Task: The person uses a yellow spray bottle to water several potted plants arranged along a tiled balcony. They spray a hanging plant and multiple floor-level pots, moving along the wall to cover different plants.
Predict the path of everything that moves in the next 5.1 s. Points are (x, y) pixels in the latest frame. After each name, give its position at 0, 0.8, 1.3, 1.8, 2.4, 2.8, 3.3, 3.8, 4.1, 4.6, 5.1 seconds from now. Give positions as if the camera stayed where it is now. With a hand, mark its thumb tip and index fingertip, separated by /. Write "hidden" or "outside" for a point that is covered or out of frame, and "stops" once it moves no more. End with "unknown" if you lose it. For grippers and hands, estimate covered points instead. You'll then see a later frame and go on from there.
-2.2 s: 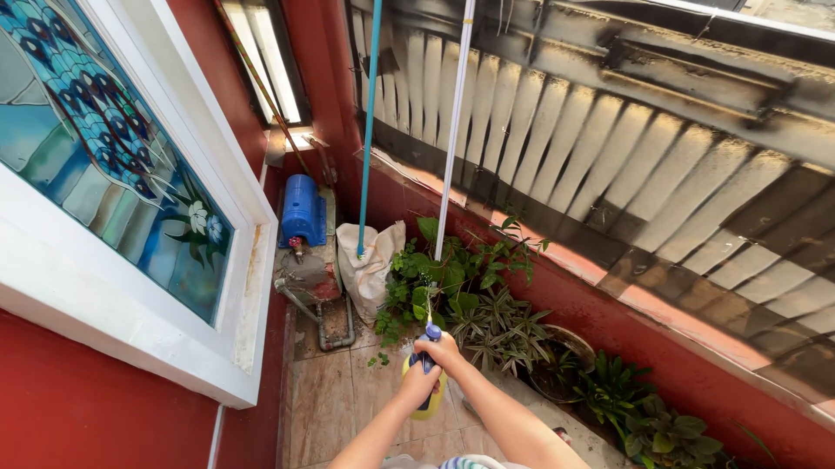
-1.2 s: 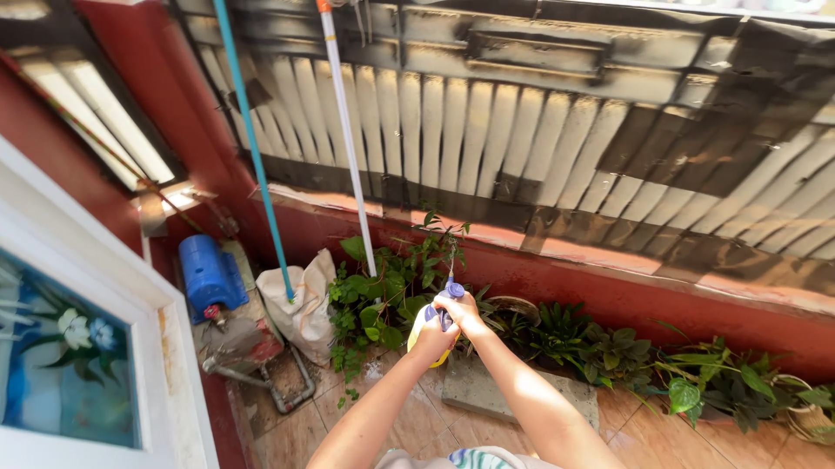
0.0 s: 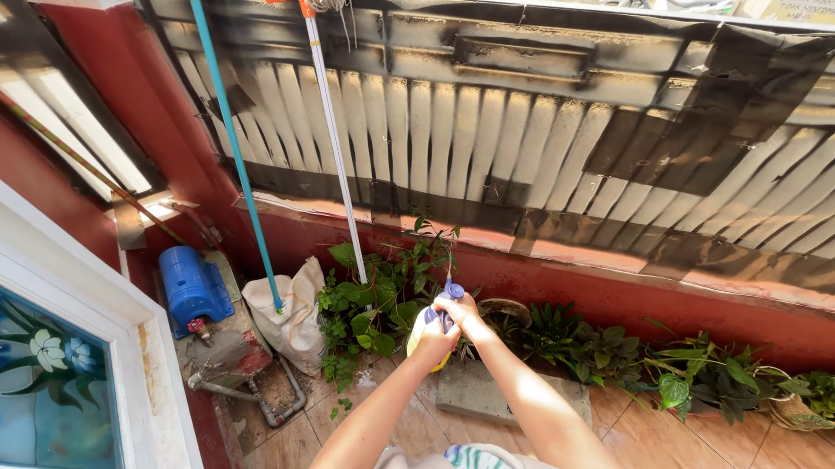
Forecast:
yellow spray bottle with blue pump top: (434, 326) (366, 395) (378, 383) (378, 374) (414, 407) (466, 419) (480, 416) (393, 382) (377, 392) (427, 416) (520, 422)
left hand: (462, 322)/(450, 330) (391, 386)/(387, 398) (401, 379)/(399, 391) (399, 368)/(396, 374) (434, 402)/(435, 409) (490, 422)/(487, 430) (502, 417)/(499, 428) (422, 380)/(415, 387) (404, 389)/(398, 397) (456, 421)/(446, 427) (550, 447)/(534, 446)
right hand: (430, 305)/(437, 302) (388, 290)/(377, 290) (369, 371)/(379, 361) (366, 364)/(376, 346) (412, 385)/(421, 380) (474, 397)/(481, 398) (484, 392)/(490, 393) (389, 369)/(401, 354) (368, 381)/(381, 364) (422, 400)/(436, 390) (530, 404)/(539, 405)

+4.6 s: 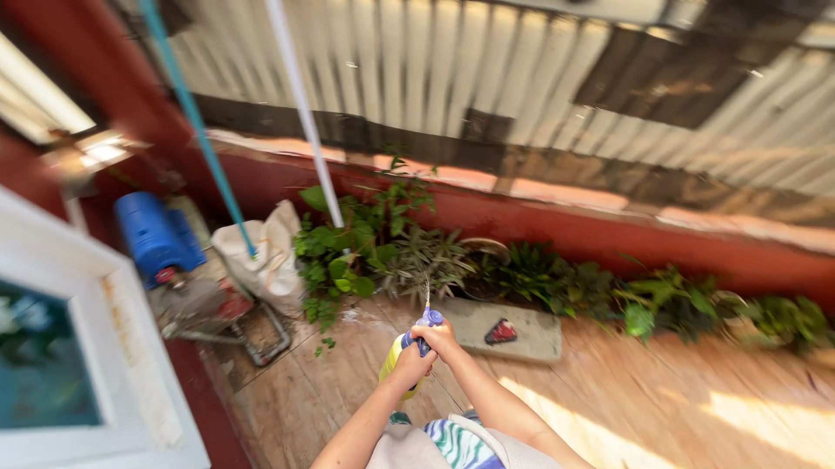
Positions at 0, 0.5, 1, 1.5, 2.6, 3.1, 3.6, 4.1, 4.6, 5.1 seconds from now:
yellow spray bottle with blue pump top: (410, 350) (500, 351) (552, 345) (507, 347) (513, 399) (568, 397) (655, 395) (699, 405) (630, 403) (535, 391)
left hand: (438, 353)/(429, 359) (527, 372)/(512, 371) (584, 363)/(565, 362) (531, 351)/(524, 359) (545, 406)/(539, 411) (597, 416)/(586, 413) (701, 426)/(675, 421) (742, 434)/(714, 428) (671, 425)/(650, 424) (572, 400)/(555, 403)
right hand: (404, 336)/(418, 326) (509, 334)/(518, 334) (566, 332)/(571, 336) (510, 331)/(517, 330) (524, 384)/(531, 384) (581, 386)/(583, 385) (669, 379)/(675, 372) (714, 394)/(718, 390) (648, 393)/(648, 383) (546, 382)/(547, 368)

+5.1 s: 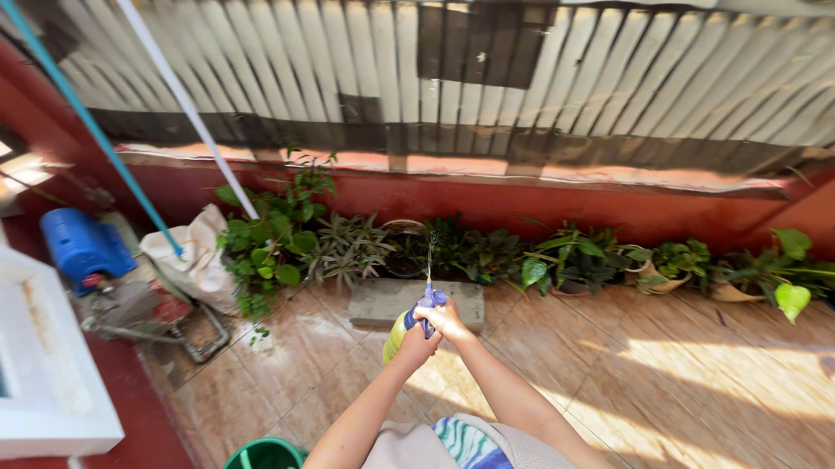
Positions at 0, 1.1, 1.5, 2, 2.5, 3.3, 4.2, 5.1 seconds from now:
yellow spray bottle with blue pump top: (410, 327) (499, 317) (566, 324) (595, 332) (612, 316) (651, 269) (780, 270) outside
left hand: (444, 332)/(433, 338) (535, 332)/(520, 333) (603, 345)/(587, 344) (630, 356)/(613, 354) (646, 342)/(629, 339) (676, 296)/(659, 294) (807, 297)/(784, 295) outside
right hand: (413, 315)/(419, 306) (508, 305)/(515, 295) (576, 313)/(581, 308) (605, 321)/(611, 315) (626, 309)/(633, 306) (666, 259)/(672, 263) (799, 261)/(802, 267) outside

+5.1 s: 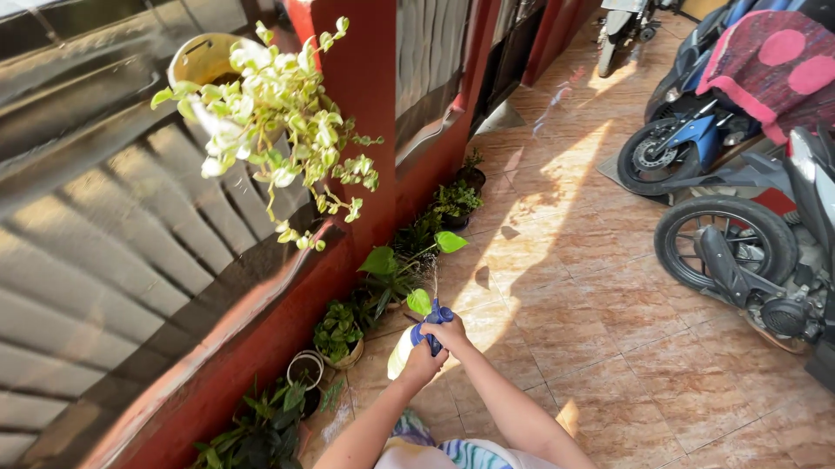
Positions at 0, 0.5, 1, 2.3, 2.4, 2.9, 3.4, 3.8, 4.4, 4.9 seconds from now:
yellow spray bottle with blue pump top: (415, 341) (424, 302) (438, 285) (492, 219) (493, 213) (497, 191) (516, 173) (520, 176) (500, 200) (486, 236)
left hand: (449, 349)/(437, 352) (456, 310)/(444, 315) (466, 291)/(455, 298) (521, 225)/(508, 231) (522, 218)/(506, 225) (524, 193)/(515, 199) (539, 170)/(529, 179) (544, 170)/(537, 177) (522, 192)/(516, 199) (504, 231)/(501, 238)
right hand: (417, 330)/(428, 323) (433, 286)/(436, 284) (445, 269)/(448, 268) (497, 204)/(500, 203) (495, 198)/(499, 197) (501, 181)/(504, 180) (518, 164)/(520, 161) (521, 167)/(526, 159) (499, 186)/(495, 186) (489, 221)/(490, 223)

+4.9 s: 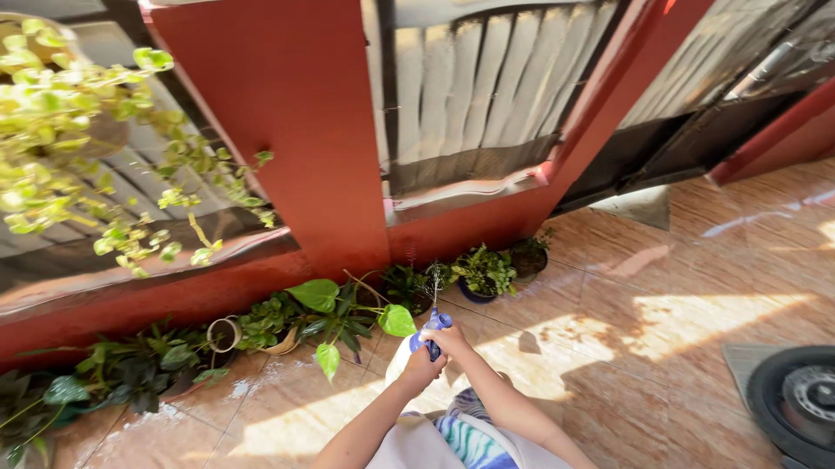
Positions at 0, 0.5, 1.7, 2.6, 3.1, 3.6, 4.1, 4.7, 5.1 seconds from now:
yellow spray bottle with blue pump top: (416, 348) (364, 346) (304, 274) (146, 191) (148, 186) (123, 166) (71, 177) (92, 212) (150, 182)
left hand: (446, 356)/(441, 359) (392, 332)/(389, 348) (349, 245)/(335, 253) (183, 93)/(195, 103) (154, 87)/(169, 97) (152, 72)/(163, 86) (91, 82)/(110, 97) (116, 118)/(137, 129) (185, 94)/(196, 108)
right hand: (422, 337)/(429, 338) (355, 317)/(366, 279) (280, 249)/(277, 221) (15, 140)/(25, 128) (37, 114)/(45, 99) outside/(6, 64) outside outside (33, 132)/(50, 80)

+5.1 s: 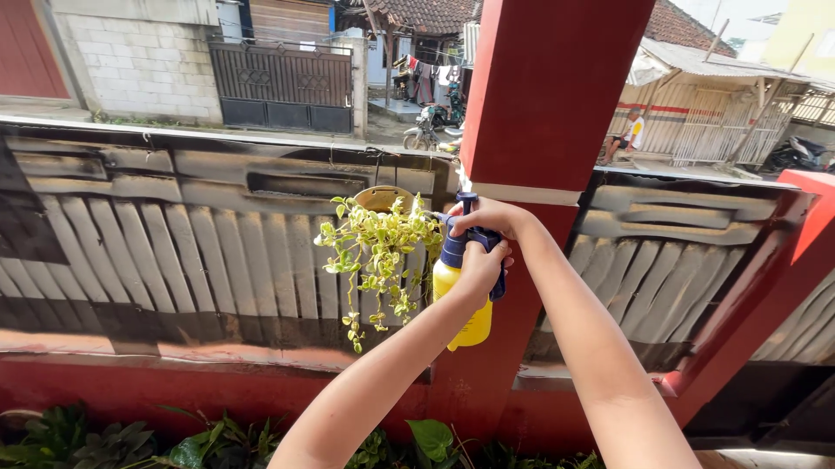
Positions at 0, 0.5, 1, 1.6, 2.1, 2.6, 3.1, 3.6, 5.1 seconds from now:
yellow spray bottle with blue pump top: (463, 281) (444, 282) (431, 292) (439, 303) (448, 391) outside outside outside outside
left hand: (507, 241)/(498, 250) (486, 242)/(475, 250) (471, 252)/(466, 262) (469, 261)/(473, 282) (471, 363)/(472, 383) outside outside outside outside
right hand: (449, 240)/(447, 221) (428, 240)/(426, 221) (416, 254)/(415, 235) (426, 241)/(435, 230) (434, 341)/(444, 325) outside outside outside outside

